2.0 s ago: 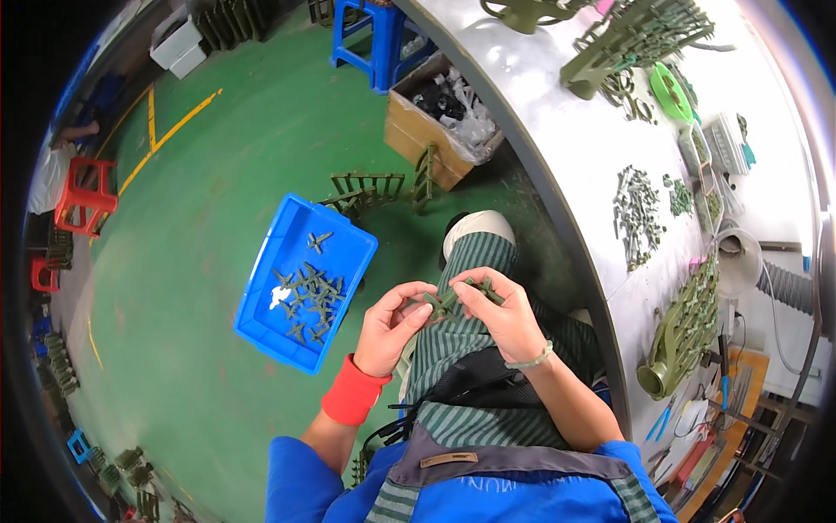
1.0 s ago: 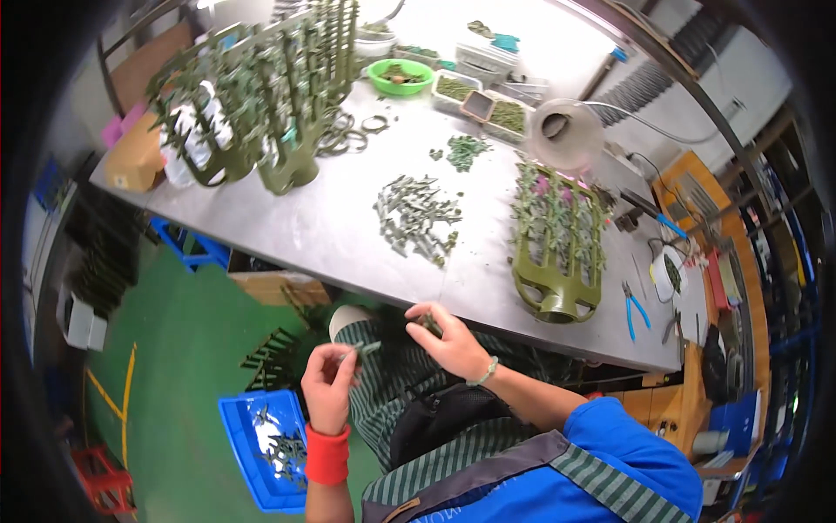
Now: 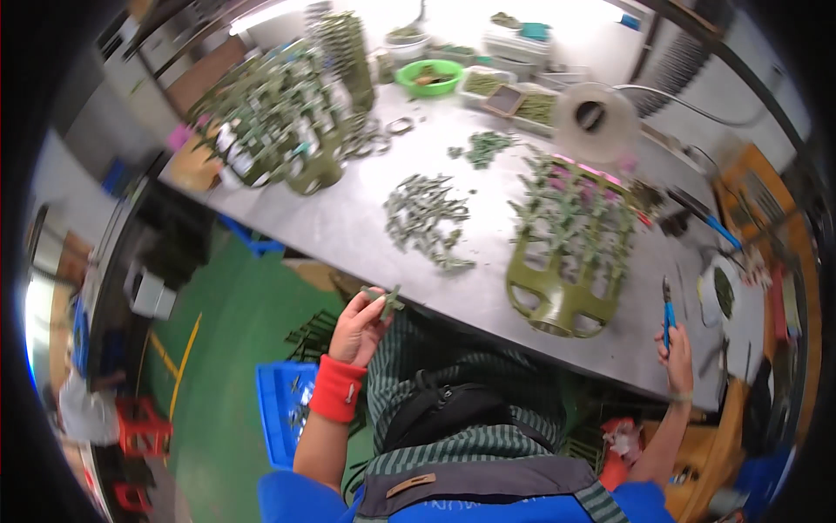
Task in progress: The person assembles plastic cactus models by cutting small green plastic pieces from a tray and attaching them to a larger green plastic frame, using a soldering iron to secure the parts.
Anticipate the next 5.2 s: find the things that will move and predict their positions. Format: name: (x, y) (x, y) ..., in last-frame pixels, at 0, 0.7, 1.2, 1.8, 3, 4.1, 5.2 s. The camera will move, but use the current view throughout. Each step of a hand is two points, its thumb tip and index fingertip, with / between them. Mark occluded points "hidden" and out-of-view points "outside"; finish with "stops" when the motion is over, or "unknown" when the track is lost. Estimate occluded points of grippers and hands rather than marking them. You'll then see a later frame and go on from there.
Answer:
blue-handled cutting pliers: (669, 314) (340, 414) (335, 465) (336, 416) (416, 388) (392, 358) (375, 386)
green cross-shaped plastic piece: (387, 299) (306, 422) (308, 473) (312, 449) (396, 167) stops
green cross-shaped plastic piece: (455, 264) (455, 264) (455, 264) (455, 264) (389, 263) (436, 281) (443, 290)
left hand: (378, 303)/(378, 292) (303, 430)/(297, 429) (306, 484)/(302, 481) (304, 463)/(304, 459) (395, 266)/(392, 263) (443, 287)/(428, 274) (317, 422)/(313, 423)
right hand: (671, 329)/(665, 323) (378, 428)/(344, 395) (367, 473)/(327, 448) (346, 432)/(336, 419) (402, 386)/(399, 387) (413, 393)/(399, 362) (377, 403)/(378, 380)

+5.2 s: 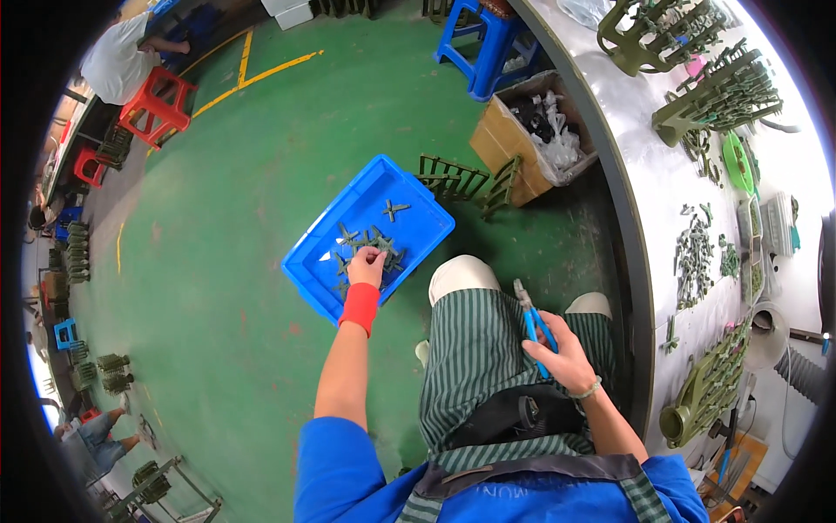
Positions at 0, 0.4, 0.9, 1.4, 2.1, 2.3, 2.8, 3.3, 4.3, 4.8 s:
blue-handled cutting pliers: (533, 323) (492, 303) (517, 317) (649, 320) (629, 323) (609, 323) (569, 317) (511, 304) (597, 323) (577, 322)
green cross-shaped plastic piece: (372, 250) (445, 270) (482, 289) (592, 256) (696, 205) stops
green cross-shaped plastic piece: hidden hidden hidden hidden hidden hidden (381, 238) (476, 267) (673, 248) (673, 248)
left hand: (383, 258)/(378, 254) (437, 279)/(437, 274) (478, 295)/(477, 290) (598, 261)/(594, 256) (368, 228)/(364, 231) (393, 233)/(375, 232) (384, 240)/(387, 234) (473, 275)/(469, 262) (640, 215)/(637, 199) (365, 249)/(363, 240)
right hand: (528, 345)/(536, 318) (505, 341)/(514, 295) (524, 351)/(535, 302) (644, 335)/(639, 304) (629, 335)/(620, 304) (609, 335)/(600, 307) (565, 335)/(557, 308) (516, 343)/(531, 297) (592, 335)/(588, 314) (574, 335)/(569, 313)

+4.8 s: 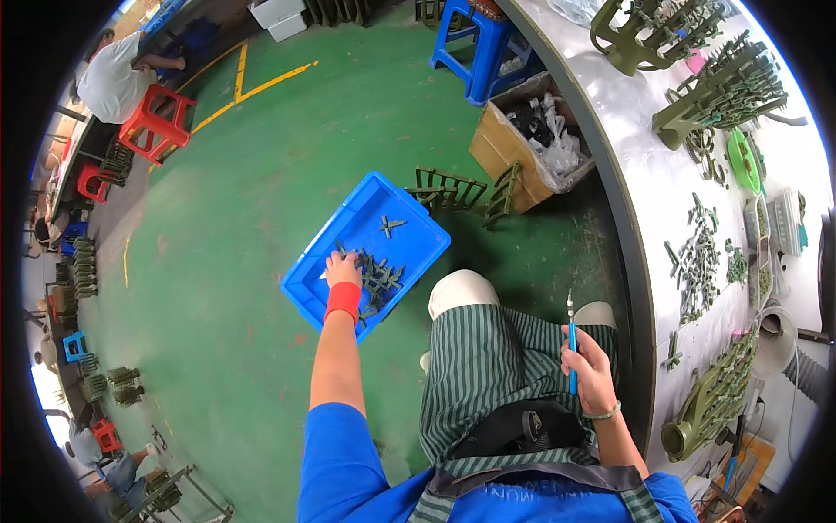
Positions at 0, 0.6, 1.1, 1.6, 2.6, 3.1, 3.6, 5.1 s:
blue-handled cutting pliers: (572, 340) (494, 332) (528, 379) (543, 359) (503, 341) (510, 326) (570, 324) (549, 340)
green cross-shaped plastic piece: (344, 252) (439, 285) (652, 315) (679, 337) stops
green cross-shaped plastic piece: hidden hidden hidden hidden (404, 266) (502, 300) (578, 277) hidden
left hand: (358, 267)/(356, 258) (432, 288)/(427, 284) (643, 316)/(642, 303) (452, 223)/(449, 222) (400, 262)/(396, 262) (488, 292)/(480, 292) (551, 264)/(547, 261) (341, 281)/(338, 273)
right hand: (568, 354)/(564, 329) (501, 370)/(512, 326) (525, 384)/(538, 347) (536, 383)/(548, 349) (501, 376)/(512, 330) (512, 369)/(531, 322) (558, 352)/(570, 323) (542, 356)/(543, 328)

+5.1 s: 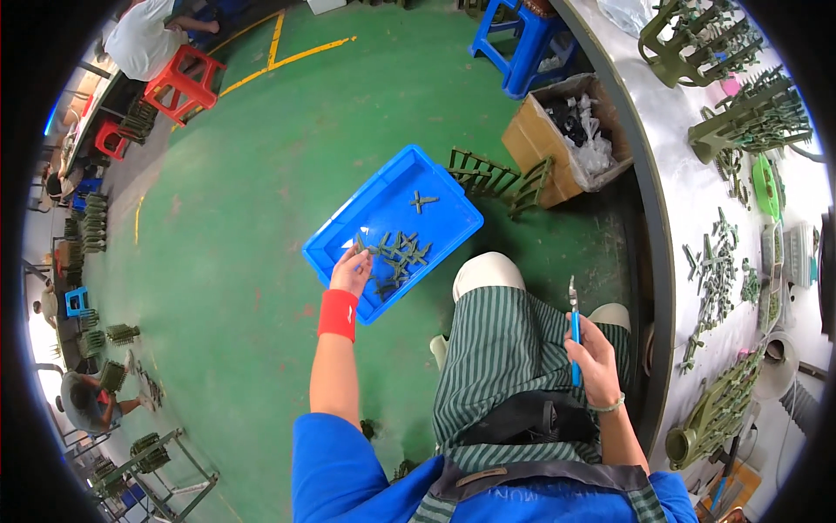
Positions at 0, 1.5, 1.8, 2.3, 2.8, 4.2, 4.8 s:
blue-handled cutting pliers: (575, 329) (648, 355) (653, 360) (634, 383) (601, 363) (589, 355) (594, 360)
green cross-shaped plastic piece: (361, 248) (684, 305) (683, 307) (698, 330) hidden hidden hidden
left hand: (365, 252)/(362, 244) (681, 308)/(684, 298) (674, 305)/(679, 297) (695, 335)/(699, 324) (365, 221)/(363, 217) (584, 271)/(589, 254) (647, 270)/(649, 251)
right hand: (567, 344)/(569, 318) (625, 383)/(658, 350) (630, 387)/(663, 356) (616, 397)/(643, 367) (585, 385)/(604, 350) (578, 380)/(593, 348) (583, 377)/(592, 349)

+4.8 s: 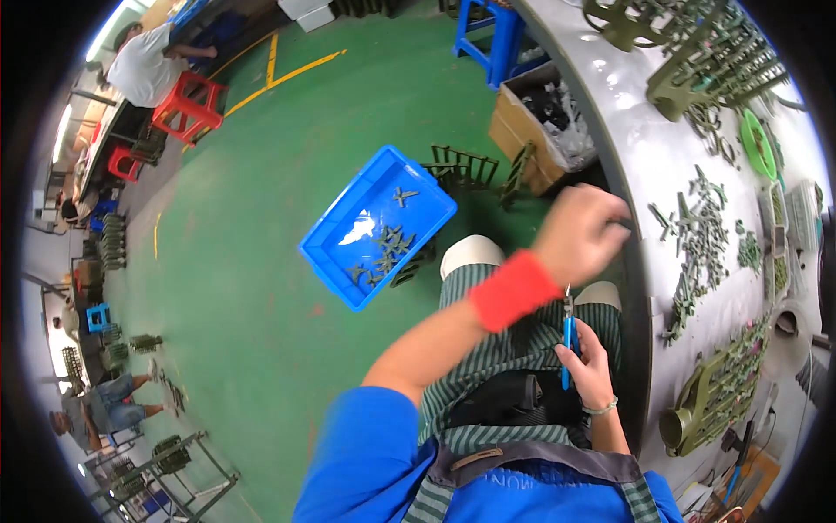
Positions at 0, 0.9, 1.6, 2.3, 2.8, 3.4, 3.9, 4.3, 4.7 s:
blue-handled cutting pliers: (570, 333) (546, 323) (537, 340) (552, 325) (544, 324) (543, 327) (556, 346) (549, 324) (545, 319)
green cross-shaped plastic piece: hidden (373, 248) (697, 290) hidden hidden hidden hidden hidden hidden
green cross-shaped plastic piece: hidden hidden hidden (374, 271) (358, 259) (436, 230) hidden hidden hidden
left hand: (609, 232)/(609, 212) (373, 257)/(367, 244) (693, 304)/(703, 281) (372, 282)/(375, 276) (364, 265)/(358, 258) (431, 232)/(435, 225) (697, 281)/(697, 254) (376, 230)/(374, 228) (373, 248)/(365, 231)
right hand: (557, 350)/(569, 323) (531, 341)/(543, 313) (532, 349)/(539, 320) (538, 337)/(548, 315) (530, 336)/(541, 314) (533, 339)/(548, 318) (550, 341)/(555, 317) (539, 334)/(545, 318) (532, 328)/(538, 315)

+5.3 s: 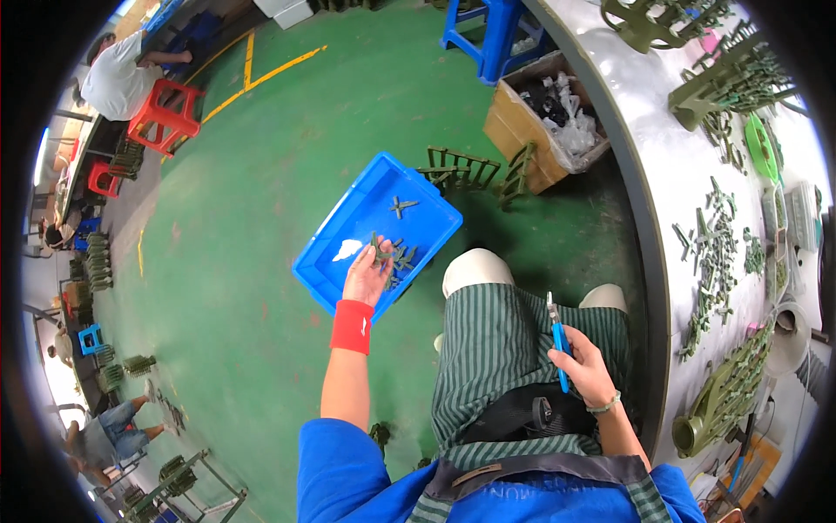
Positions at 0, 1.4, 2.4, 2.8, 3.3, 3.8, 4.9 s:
blue-handled cutting pliers: (558, 339) (678, 468) stops
blue-handled soldering iron: (741, 458) (738, 449) (733, 474) (735, 468) (735, 469) (742, 460) (749, 442)
green cross-shaped plastic piece: (379, 251) (704, 265) (736, 268) (726, 274) (765, 372) (751, 375) (753, 375)
left hand: (371, 250)/(378, 240) (702, 259)/(702, 252) (740, 265)/(736, 259) (725, 265)/(730, 261) (767, 364)/(770, 365) (755, 364)/(756, 368) (756, 366)/(758, 369)
right hand: (550, 353)/(554, 332) (733, 479)/(725, 475) (717, 505)/(719, 498) (720, 499)/(721, 491) (720, 499)/(721, 491) (727, 493)/(727, 484) (741, 464)/(742, 455)

